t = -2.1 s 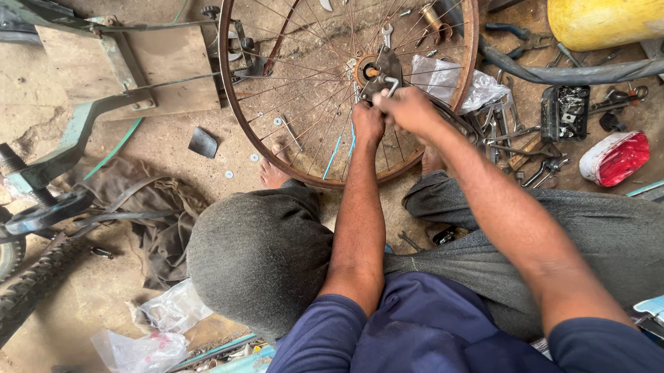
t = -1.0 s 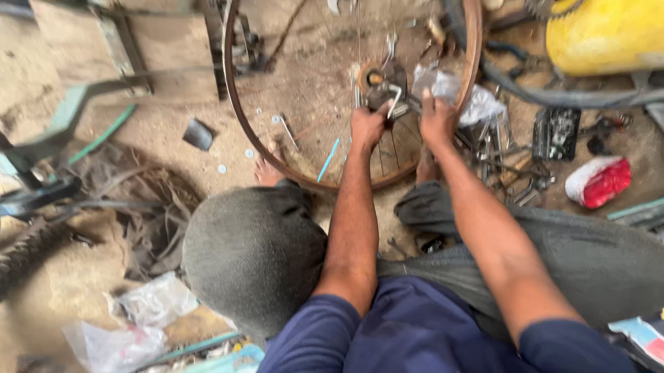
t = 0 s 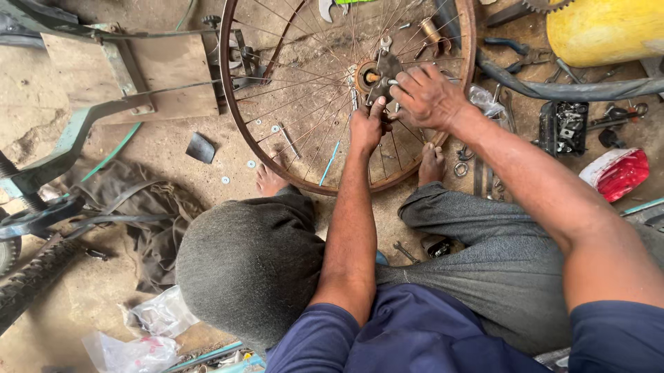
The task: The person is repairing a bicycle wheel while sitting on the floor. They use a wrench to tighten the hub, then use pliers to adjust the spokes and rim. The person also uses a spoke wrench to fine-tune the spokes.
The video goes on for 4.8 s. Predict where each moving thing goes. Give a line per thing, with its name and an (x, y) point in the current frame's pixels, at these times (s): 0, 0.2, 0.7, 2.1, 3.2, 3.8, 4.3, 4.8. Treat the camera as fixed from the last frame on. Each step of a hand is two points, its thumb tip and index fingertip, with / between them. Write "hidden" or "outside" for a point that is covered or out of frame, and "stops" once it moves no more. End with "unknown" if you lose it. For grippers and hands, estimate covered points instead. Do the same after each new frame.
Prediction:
rusty spoked bicycle wheel: (358, 73) (359, 73) (358, 73) (354, 74) (355, 67) (361, 9) (440, 5) (497, 40)
long-handled metal clamp wrench: (407, 85) (415, 91) (422, 89) (448, 101) (423, 86) (420, 63) (429, 66) (530, 121)
left hand: (383, 98)/(384, 114) (384, 99)/(386, 107) (380, 99)/(384, 111) (377, 104)/(378, 116) (233, 123)/(237, 129) (357, 49)/outside (480, 86)/(476, 81) (494, 94)/(492, 114)
right hand: (400, 113)/(399, 88) (384, 86)/(393, 71) (390, 91)/(395, 111) (404, 106)/(395, 93) (417, 101)/(429, 79) (408, 62)/(406, 68) (421, 78)/(413, 82) (573, 120)/(602, 97)

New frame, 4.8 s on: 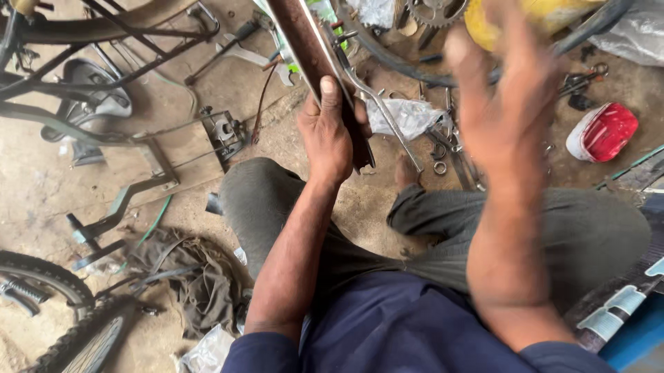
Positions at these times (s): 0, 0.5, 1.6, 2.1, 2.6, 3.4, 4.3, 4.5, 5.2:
rusty spoked bicycle wheel: (316, 52) (299, 67) (270, 73) (306, 72) (371, 75) (355, 60) (348, 56) (369, 61) (360, 115)
long-handled metal clamp wrench: (368, 91) (371, 94) (336, 131) (364, 115) (419, 135) (396, 80) (424, 117) (408, 139) (406, 83)
left hand: (325, 81)/(351, 96) (299, 80)/(323, 89) (267, 124)/(293, 129) (325, 107)/(344, 116) (395, 29)/(401, 44) (384, 103)/(403, 109) (381, 107)/(399, 120) (403, 120)/(412, 138) (330, 179)/(358, 199)
right hand: (419, 84)/(440, 63) (430, 54)/(454, 46) (342, 80)/(336, 72) (348, 73)/(361, 75) (409, 147)/(417, 129) (404, 117)/(415, 108) (448, 108)/(466, 90) (392, 136)/(404, 127) (428, 20)/(420, 29)

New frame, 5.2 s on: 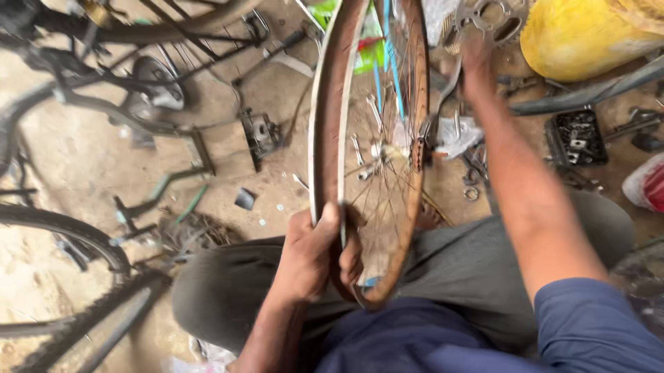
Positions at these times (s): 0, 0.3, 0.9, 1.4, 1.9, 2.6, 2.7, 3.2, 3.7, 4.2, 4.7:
rusty spoked bicycle wheel: (368, 145) (393, 126) (416, 135) (429, 103) (412, 111) (412, 109) (395, 107) (382, 112) (382, 112) (383, 111) (366, 108)
long-handled metal clamp wrench: (441, 104) (453, 84) (490, 108) (528, 87) (530, 112) (509, 109) (513, 114) (482, 123) (475, 123) (468, 122) (449, 121)
left hand: (329, 204)/(357, 226) (402, 193)/(415, 213) (389, 184)/(388, 171) (327, 71)/(355, 78) (336, 139)/(343, 146) (269, 117)/(307, 115) (316, 117)/(332, 126) (317, 126)/(332, 134) (318, 128)/(338, 143) (332, 135)/(361, 142) (358, 157)/(370, 159)
right hand: (471, 42)/(462, 49) (473, 13)/(439, 36) (515, 25)/(508, 41) (516, 2)/(505, 27) outside/(485, 27) (493, 3)/(484, 25) (489, 2)/(484, 32) (481, 2)/(476, 34) unknown

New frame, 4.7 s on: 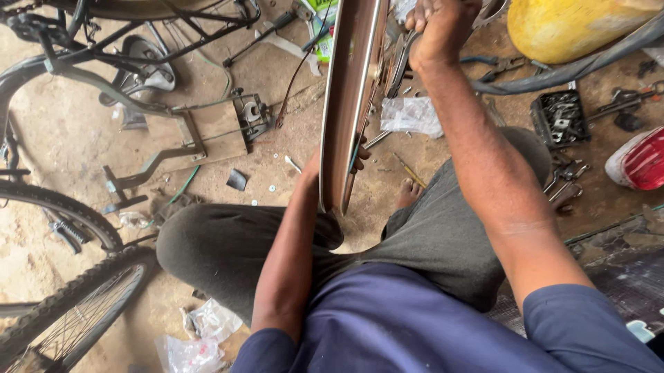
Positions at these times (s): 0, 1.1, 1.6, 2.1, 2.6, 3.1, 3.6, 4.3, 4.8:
rusty spoked bicycle wheel: (351, 83) (361, 97) (336, 93) (301, 74) (287, 60) (312, 79) (349, 87) (346, 87) (298, 82)
long-handled metal clamp wrench: (406, 50) (383, 64) (393, 53) (419, 61) (402, 92) (336, 94) stops
left hand: (343, 134)/(356, 137) (297, 70)/(315, 80) (272, 109)/(304, 106) (258, 64)/(227, 33) (261, 37)/(237, 26) (296, 47)/(266, 29) (343, 103)/(310, 65) (331, 97)/(312, 63) (309, 83)/(272, 50)
right hand: outside/(440, 9) (423, 6)/(423, 31) outside/(417, 20) (458, 1)/(452, 15) (410, 92)/(417, 79) (361, 68)/(357, 81) (360, 103)/(364, 91) (358, 90)/(371, 89) (368, 59)/(368, 65)

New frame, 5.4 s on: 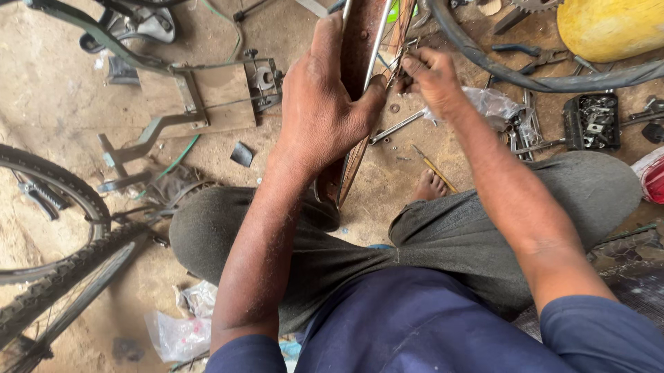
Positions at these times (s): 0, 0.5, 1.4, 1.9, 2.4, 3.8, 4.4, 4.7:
rusty spoked bicycle wheel: (361, 73) (388, 80) (394, 80) (386, 82) (386, 81) (403, 79) (384, 77) (397, 80)
left hand: (373, 78)/(342, 15) (397, 105)/(382, 47) (396, 108)/(376, 52) (393, 107)/(374, 45) (396, 110)/(376, 57) (415, 113)/(390, 62) (393, 110)/(377, 66) (403, 117)/(381, 57)
right hand: (401, 58)/(402, 58) (400, 92)/(397, 94) (403, 96)/(409, 81) (399, 101)/(399, 98) (410, 95)/(412, 83) (407, 80)/(410, 84) (403, 99)/(420, 77) (402, 90)/(405, 92)

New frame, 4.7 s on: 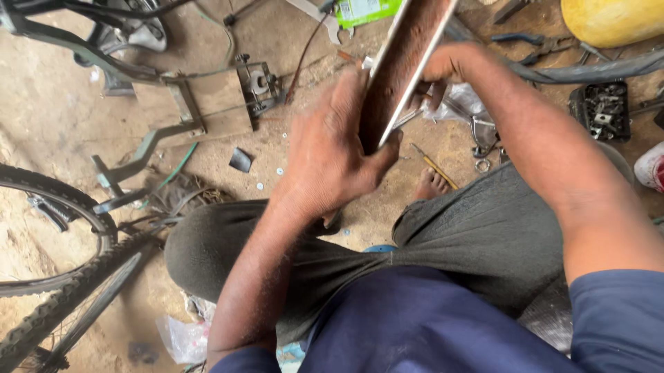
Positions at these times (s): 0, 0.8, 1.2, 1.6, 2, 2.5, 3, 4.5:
rusty spoked bicycle wheel: (389, 88) (405, 84) (404, 84) (422, 91) (432, 91) (391, 80) (394, 83) (385, 86)
left hand: (390, 135)/(363, 77) (400, 137)/(376, 102) (394, 148)/(377, 112) (397, 152)/(383, 112) (428, 153)/(412, 111) (431, 151)/(394, 101) (395, 141)/(373, 101) (401, 128)/(373, 95)
right hand: (398, 93)/(402, 94) (401, 81)/(415, 75) (403, 94)/(403, 94) (401, 88)/(404, 88) (408, 81)/(405, 82) (390, 61)/(394, 48) (381, 97)/(386, 91) (404, 97)/(410, 57)

